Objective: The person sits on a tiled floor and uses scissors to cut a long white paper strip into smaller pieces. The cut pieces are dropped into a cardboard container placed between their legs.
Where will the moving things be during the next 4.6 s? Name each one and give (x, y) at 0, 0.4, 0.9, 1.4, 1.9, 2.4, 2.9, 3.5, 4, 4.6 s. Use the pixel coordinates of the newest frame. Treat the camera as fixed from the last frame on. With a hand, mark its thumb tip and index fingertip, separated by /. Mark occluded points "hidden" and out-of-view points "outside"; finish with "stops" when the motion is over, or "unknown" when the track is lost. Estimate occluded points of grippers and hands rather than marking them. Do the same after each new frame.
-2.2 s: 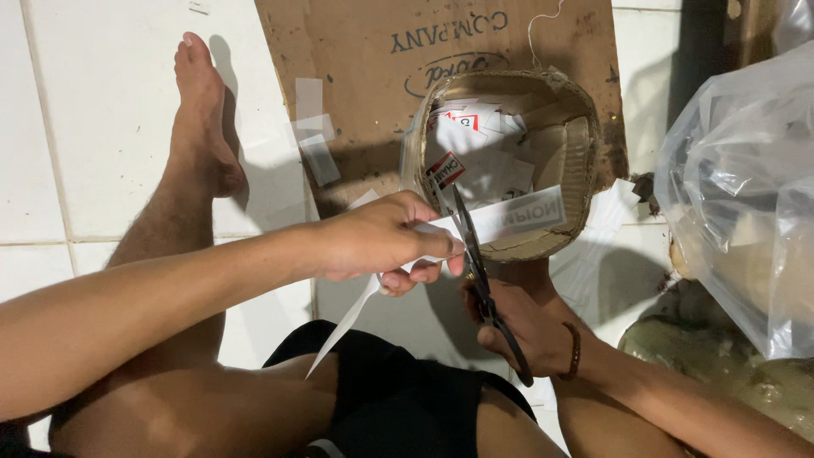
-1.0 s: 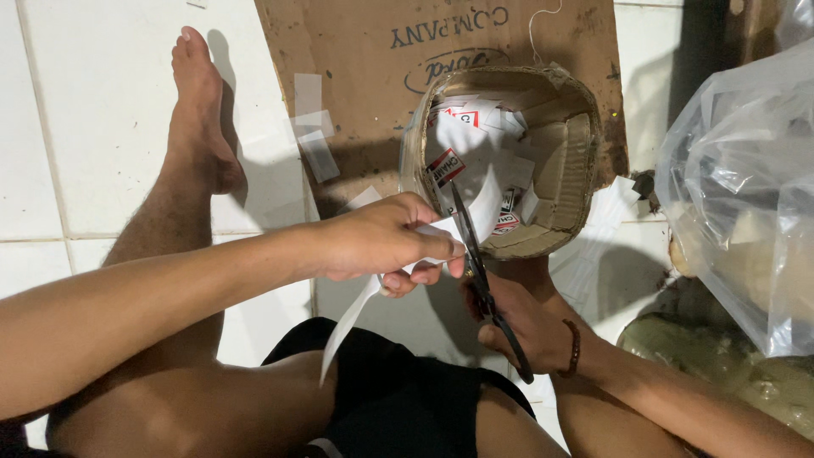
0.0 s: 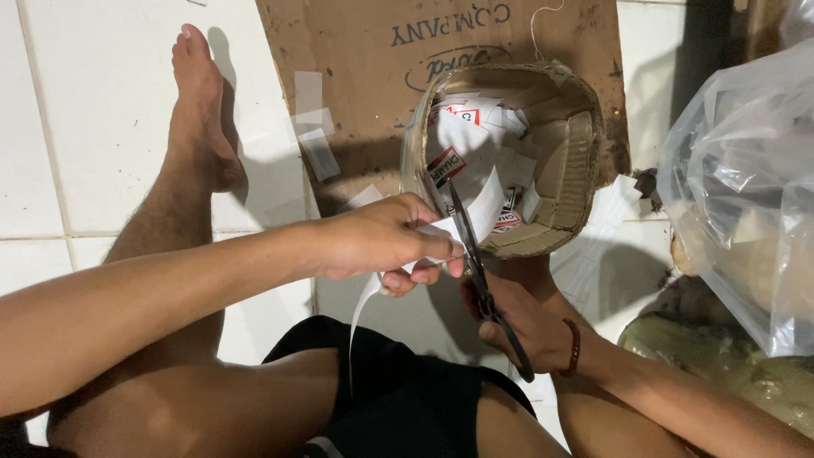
right hand: (486, 331)/(477, 321) (488, 334)/(477, 322) (475, 330)/(463, 312) (472, 328)/(458, 295) (472, 327)/(462, 308) (468, 327)/(462, 312) (465, 332)/(460, 313) (466, 330)/(456, 308) (466, 332)/(457, 303) (478, 342)/(462, 304)

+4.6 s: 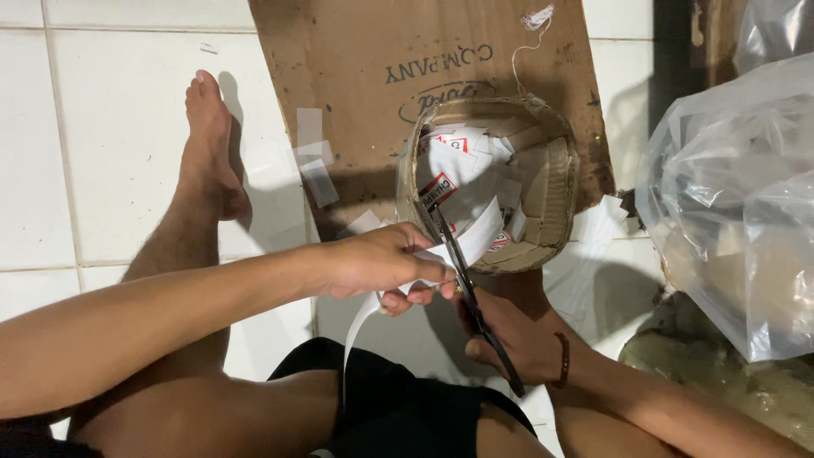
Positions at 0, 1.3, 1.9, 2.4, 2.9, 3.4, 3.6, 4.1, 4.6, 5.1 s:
right hand: (469, 352)/(455, 320) (474, 352)/(447, 301) (473, 351)/(447, 314) (475, 355)/(449, 313) (477, 354)/(451, 316) (473, 349)/(466, 334) (476, 351)/(459, 330) (475, 353)/(449, 313) (471, 351)/(459, 330) (471, 352)/(455, 326)

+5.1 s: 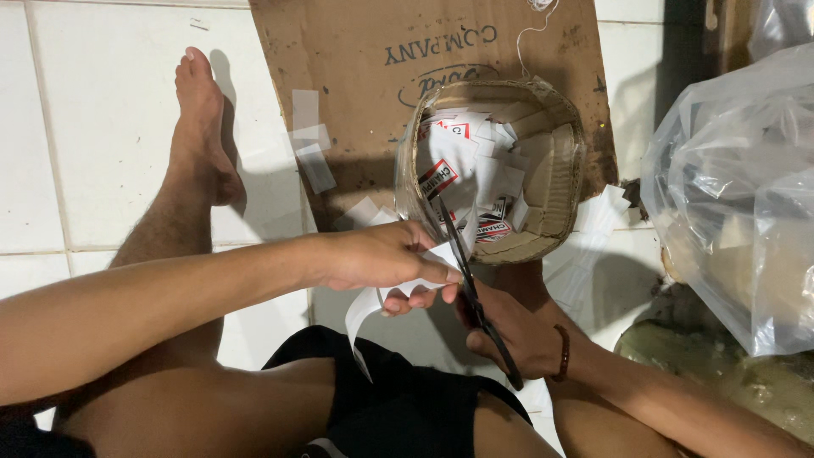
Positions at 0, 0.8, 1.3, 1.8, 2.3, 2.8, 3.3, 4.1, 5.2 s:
bundle of white paper label strips: (432, 258) (426, 270) (420, 286) (418, 285) (413, 286) (416, 289) (419, 293) stops
left hand: (463, 289)/(445, 310) (463, 292)/(444, 314) (465, 296)/(446, 316) (465, 296)/(450, 321) (464, 293)/(450, 321) (471, 300)/(455, 325) (473, 302)/(459, 329) stops
right hand: (472, 343)/(455, 317) (468, 344)/(451, 315) (467, 339)/(461, 327) (459, 349)/(454, 324) (463, 345)/(457, 327) (466, 331)/(458, 321) (466, 340)/(467, 334) stops

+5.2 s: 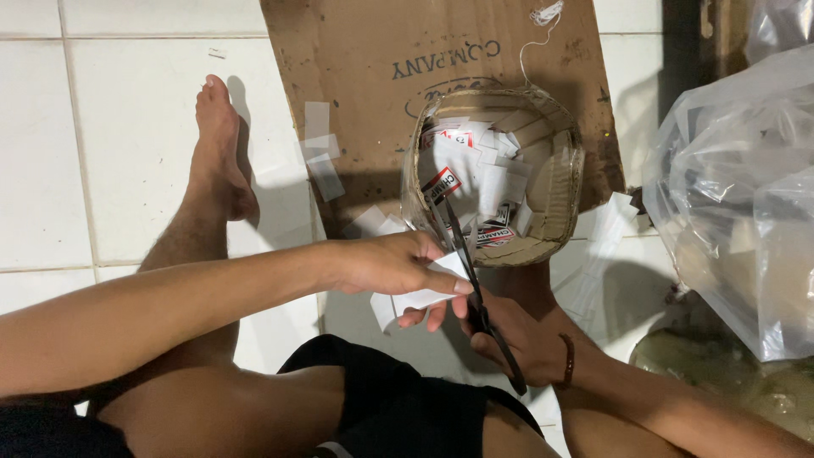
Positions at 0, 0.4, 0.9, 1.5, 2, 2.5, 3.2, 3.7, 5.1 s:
black scissors: (477, 296) (481, 293) (491, 286) (487, 287) (485, 281) (517, 265) (515, 265) (537, 248) (471, 278)
bundle of white paper label strips: (420, 290) (431, 282) (440, 271) (423, 272) (426, 272) (431, 282) (435, 298) (424, 271) (414, 205)
left hand: (473, 298)/(458, 325) (481, 293)/(461, 320) (479, 271)/(467, 297) (467, 266)/(458, 290) (469, 266)/(458, 288) (470, 281)/(468, 300) (440, 319)/(427, 332) (422, 289)/(402, 308) (424, 216)/(432, 240)
right hand: (478, 345)/(469, 333) (483, 342)/(470, 330) (483, 320)/(471, 319) (477, 321)/(462, 303) (472, 327)/(464, 321) (482, 310)/(481, 307) (485, 310)/(493, 319) (502, 289)/(507, 295) (471, 330)/(470, 328)

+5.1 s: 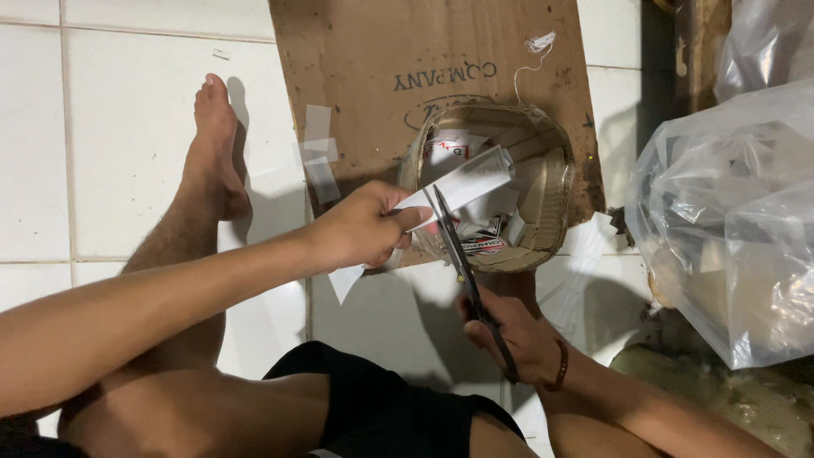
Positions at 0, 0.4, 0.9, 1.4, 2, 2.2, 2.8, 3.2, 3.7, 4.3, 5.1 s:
bundle of white paper label strips: (420, 206) (420, 208) (428, 221) (433, 230) (434, 235) (437, 244) (440, 249) (435, 256) (437, 261) (434, 266) (433, 274)
left hand: (429, 217)/(435, 241) (433, 220)/(437, 247) (443, 235)/(438, 265) (449, 246)/(442, 274) (450, 254)/(440, 281) (452, 262)/(442, 289) (457, 269)/(444, 294) (459, 276)/(446, 301) (460, 282)/(447, 305) (461, 286)/(448, 309) (466, 295)/(452, 315)
right hand: (470, 330)/(466, 330) (471, 332)/(469, 331) (473, 333)/(471, 332) (475, 337)/(473, 332) (472, 339)/(471, 332) (472, 340)/(472, 336) (477, 344)/(469, 337) (478, 346)/(456, 324) (478, 347)/(463, 335) (479, 348)/(451, 317) (481, 349)/(453, 322)

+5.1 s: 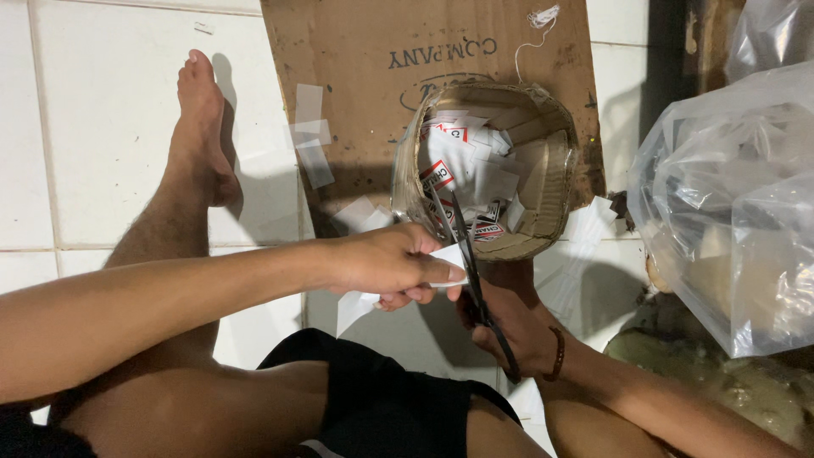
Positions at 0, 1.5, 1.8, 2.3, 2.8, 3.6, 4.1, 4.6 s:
black scissors: (474, 282) (503, 249) (480, 253) (456, 272) (453, 269) (455, 269) (457, 273) (457, 276)
bundle of white paper label strips: (430, 263) (394, 204) (381, 164) (395, 185) (403, 184) (404, 186) (408, 195) (404, 209)
left hand: (464, 284)/(450, 305) (396, 230)/(403, 248) (388, 202)/(395, 212) (393, 216)/(394, 237) (396, 218)/(400, 238) (399, 223)/(401, 244) (405, 233)/(405, 254) (407, 242)/(407, 262)
right hand: (480, 340)/(451, 310) (472, 297)/(480, 283) (468, 300)/(465, 296) (456, 317)/(456, 318) (458, 315)/(454, 316) (460, 317)/(462, 324) (459, 315)/(461, 325) (455, 321)/(457, 325)

